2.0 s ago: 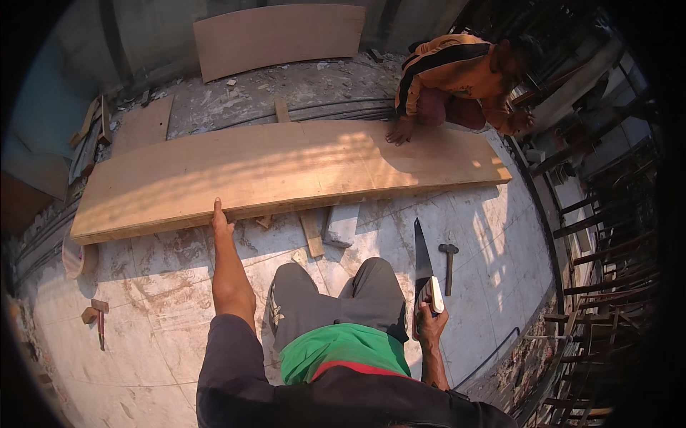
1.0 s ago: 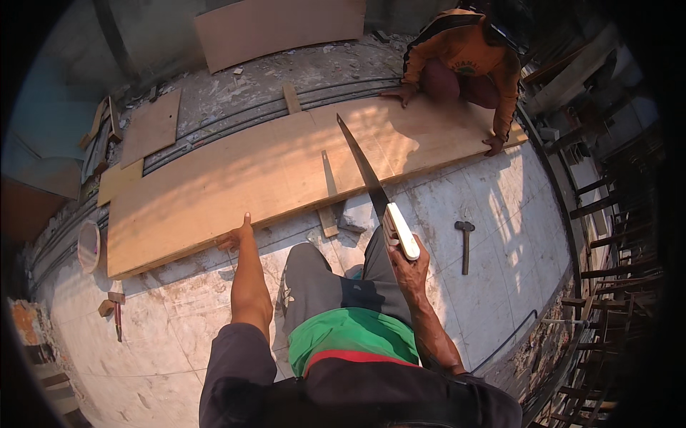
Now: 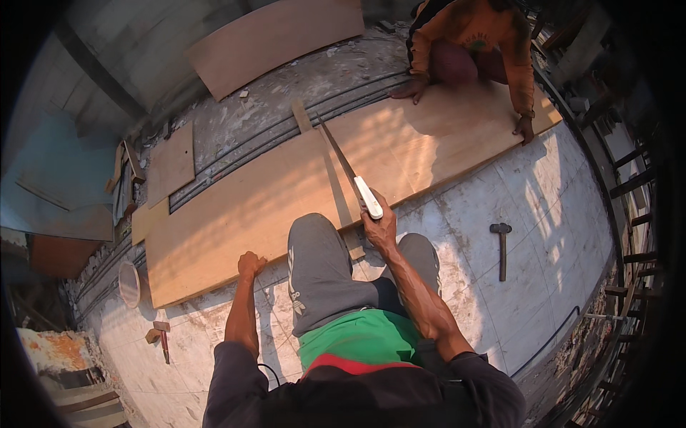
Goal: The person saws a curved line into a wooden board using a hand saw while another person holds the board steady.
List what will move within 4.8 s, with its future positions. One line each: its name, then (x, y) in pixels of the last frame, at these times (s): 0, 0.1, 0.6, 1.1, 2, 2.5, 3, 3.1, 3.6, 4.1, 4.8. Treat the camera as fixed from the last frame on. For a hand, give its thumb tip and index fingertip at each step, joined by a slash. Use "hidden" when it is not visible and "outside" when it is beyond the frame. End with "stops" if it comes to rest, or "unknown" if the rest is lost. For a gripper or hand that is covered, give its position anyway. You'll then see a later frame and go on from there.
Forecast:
hand saw with white handle: (353, 178) (349, 177) (344, 180) (322, 141) (343, 177) (339, 164) (329, 139) (326, 146) (328, 152) (333, 165) (337, 165)
left hand: (265, 260)/(255, 262) (263, 256)/(254, 259) (271, 216)/(255, 211) (274, 217)/(257, 212) unknown
right hand: (364, 211)/(371, 189) (360, 213)/(366, 192) (355, 222)/(363, 196) (336, 168)/(338, 148) (352, 215)/(356, 188) (351, 201)/(353, 175) (340, 168)/(342, 147) (338, 179)/(340, 157) (342, 187)/(343, 164) (347, 206)/(349, 180) (350, 202)/(351, 177)

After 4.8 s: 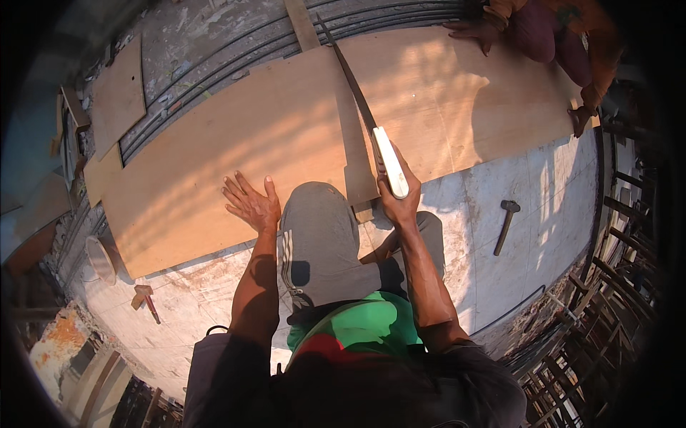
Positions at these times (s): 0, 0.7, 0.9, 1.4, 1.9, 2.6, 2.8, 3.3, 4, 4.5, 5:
hand saw with white handle: (370, 120) (363, 99) (371, 126) (368, 116) (367, 117) (338, 90) (343, 94) (393, 203) (388, 184) (390, 166) (374, 130)
right hand: (383, 179)/(390, 144) (375, 163)/(383, 126) (381, 190)/(391, 155) (384, 177)/(392, 142) (385, 175)/(393, 140) (355, 150)/(356, 114) (353, 147)/(362, 106) (404, 271)/(419, 236) (395, 251)/(411, 215) (404, 225)/(416, 192) (380, 183)/(390, 146)

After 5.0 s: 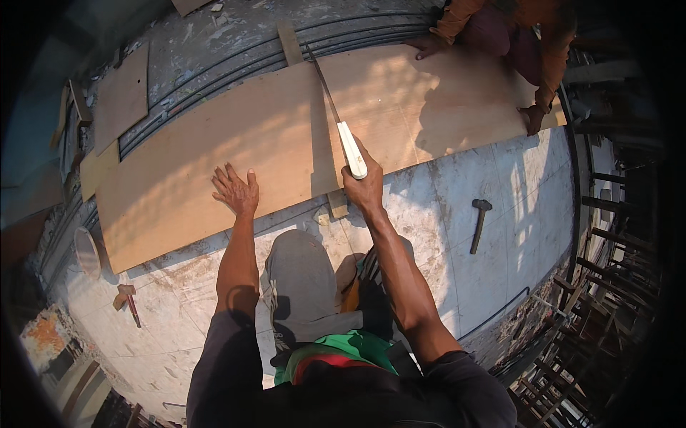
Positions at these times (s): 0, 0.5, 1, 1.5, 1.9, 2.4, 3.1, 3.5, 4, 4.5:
hand saw with white handle: (338, 119) (329, 108) (328, 112) (330, 69) (344, 101) (327, 106) (346, 101) (323, 94) (350, 166) (337, 112)
left hand: (244, 173)/(220, 166) (244, 338)/(224, 292) (408, 270)/(386, 228) (351, 198)/(344, 200) (343, 192)/(341, 200) (342, 197)/(340, 194) (427, 189)/(420, 173) (428, 181)/(412, 153) (433, 185)/(417, 162) (448, 217)/(435, 189)
right hand: (345, 163)/(351, 131) (332, 163)/(344, 134) (338, 176)/(349, 142) (335, 98)/(349, 83) (368, 156)/(370, 115) (331, 149)/(339, 114) (360, 155)/(358, 122) (336, 138)/(340, 109) (361, 214)/(365, 185) (350, 163)/(354, 130)

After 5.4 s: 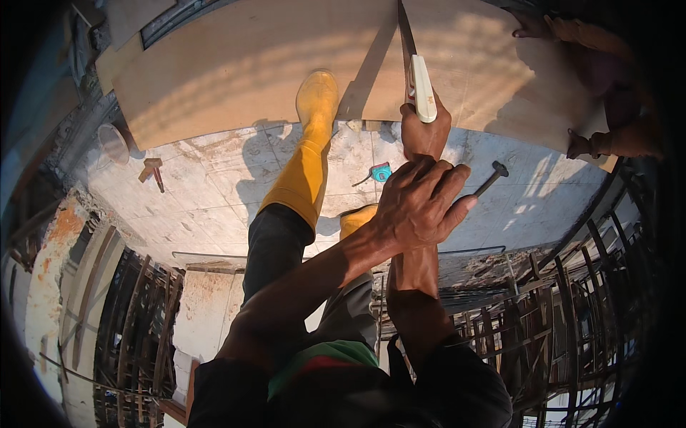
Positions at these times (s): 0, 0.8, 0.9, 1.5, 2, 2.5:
hand saw with white handle: (412, 53) (417, 89) (419, 88) (416, 213) (393, 302) (386, 378)
left hand: (470, 201)/(462, 172) (478, 197)/(470, 168) (468, 203)/(462, 178) (397, 137)/(376, 110) (324, 217)/(354, 207) (320, 402)/(344, 391)
right hand: (406, 105)/(416, 87) (405, 204)/(414, 190) (404, 206)/(413, 192) (408, 296)/(423, 273) (412, 345)/(429, 331) (405, 371)/(412, 365)

